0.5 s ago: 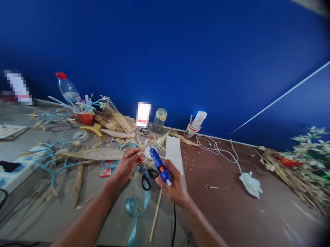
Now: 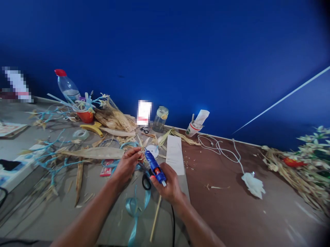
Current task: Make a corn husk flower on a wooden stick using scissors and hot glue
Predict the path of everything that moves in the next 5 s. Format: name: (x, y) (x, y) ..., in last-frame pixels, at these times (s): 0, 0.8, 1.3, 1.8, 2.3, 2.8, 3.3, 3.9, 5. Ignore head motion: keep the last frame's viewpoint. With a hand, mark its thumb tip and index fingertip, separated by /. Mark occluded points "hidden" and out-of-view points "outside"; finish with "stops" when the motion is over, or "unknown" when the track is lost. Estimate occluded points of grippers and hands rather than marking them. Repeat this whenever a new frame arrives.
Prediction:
right hand: (151, 176)/(156, 176) (150, 176)/(154, 174) (151, 176)/(155, 174) (153, 175)/(157, 175) (151, 176)/(156, 176) (152, 176)/(157, 176) (152, 177)/(156, 177) (152, 177)/(156, 178) (157, 180)/(158, 172)

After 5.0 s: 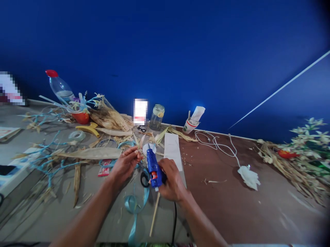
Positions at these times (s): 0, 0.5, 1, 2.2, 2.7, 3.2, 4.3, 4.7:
blue hot glue gun: (153, 169) (190, 186) (195, 188) stops
corn husk flower on a stem: (139, 147) (140, 148) (140, 148) (141, 148) (142, 147) (143, 150) (142, 153) (142, 154)
left hand: (139, 151)/(138, 149) (140, 152)/(139, 150) (139, 152)/(139, 149) (141, 153)/(142, 150) (142, 153)/(143, 150) (141, 155)/(141, 153) (145, 157)/(144, 156) (143, 157)/(142, 157)
right hand: (155, 178)/(155, 170) (193, 194)/(192, 186) (199, 190)/(204, 182) (144, 151)/(142, 151) (143, 151)/(143, 151) (144, 152)/(145, 154) (148, 151)/(149, 154) (150, 150)/(152, 156)

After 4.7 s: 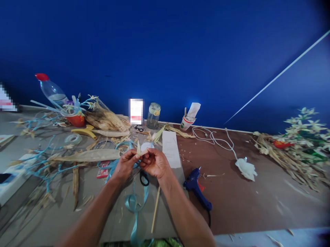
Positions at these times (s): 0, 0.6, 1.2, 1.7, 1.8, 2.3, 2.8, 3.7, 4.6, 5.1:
wooden stick: (157, 202) (157, 202) (157, 202) (157, 202) (157, 202) (157, 199) (166, 184) (150, 160) (146, 157) (147, 160)
corn husk flower on a stem: (140, 153) (142, 156) (147, 161) (139, 153) (138, 152) (141, 154) (141, 154) (142, 155) (139, 154) (142, 156)
left hand: (140, 156)/(140, 156) (140, 159)/(141, 163) (144, 162)/(142, 166) unknown
right hand: (147, 149)/(150, 154) (161, 141)/(153, 150) (148, 152)/(152, 156) (157, 146)/(156, 154) (157, 156)/(157, 162) (161, 180)/(162, 183) (161, 171)/(163, 170) (144, 149)/(146, 165) (147, 145)/(143, 163) (144, 149)/(147, 168)

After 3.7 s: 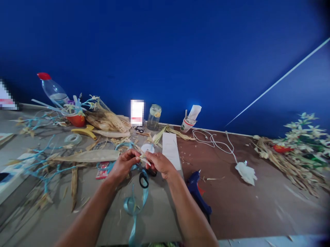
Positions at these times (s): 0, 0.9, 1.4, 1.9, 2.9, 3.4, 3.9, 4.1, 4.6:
wooden stick: (150, 162) (147, 159) (147, 163) (156, 165) (157, 150) (155, 150) (158, 156) (155, 159) (156, 160)
corn husk flower on a stem: (142, 157) (139, 156) (142, 158) (137, 151) (146, 155) (145, 157) (145, 155) (144, 153) (145, 156)
left hand: (140, 158)/(139, 158) (137, 156)/(136, 156) (139, 160)/(138, 160) (134, 151)/(132, 150) (145, 162)/(145, 153) (145, 160)/(146, 161) (144, 158)/(145, 160) (145, 158)/(145, 159) (143, 157)/(146, 157)
right hand: (145, 150)/(146, 167) (147, 147)/(143, 165) (145, 151)/(147, 170) (158, 143)/(152, 155) (150, 150)/(150, 154) (149, 151)/(148, 154) (147, 150)/(148, 155) (143, 155)/(144, 156) (148, 153)/(148, 156)

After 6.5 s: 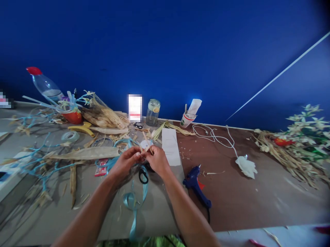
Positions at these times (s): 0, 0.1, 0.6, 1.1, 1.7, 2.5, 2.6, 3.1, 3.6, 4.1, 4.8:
wooden stick: (150, 148) (149, 148) (155, 154) (154, 158) (155, 158) (153, 160) (154, 160) (155, 160) (154, 160) (156, 157) (154, 156)
left hand: (141, 153)/(143, 153) (141, 153)/(142, 153) (143, 156)/(141, 155) (145, 158)/(143, 160) (143, 157)/(144, 156) (142, 153)/(143, 154) (142, 153)/(142, 154) (142, 153)/(142, 156) (141, 153)/(144, 154) (142, 153)/(142, 159) (144, 156)/(141, 161)
right hand: (143, 153)/(144, 156) (144, 153)/(144, 156) (145, 150)/(146, 154) (145, 148)/(147, 154) stops

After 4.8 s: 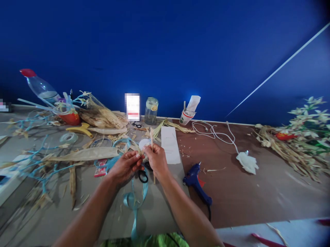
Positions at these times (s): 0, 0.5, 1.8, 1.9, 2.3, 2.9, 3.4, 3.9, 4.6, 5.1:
corn husk flower on a stem: (141, 153) (140, 153) (142, 148) stops
right hand: (144, 146)/(147, 153) (143, 148)/(144, 154) (142, 147)/(143, 152) (140, 150)/(142, 153) (140, 150)/(143, 152) (140, 151)/(142, 152) (143, 150)/(143, 148) (141, 151)/(141, 151) (142, 150)/(143, 149) (140, 151)/(144, 152)

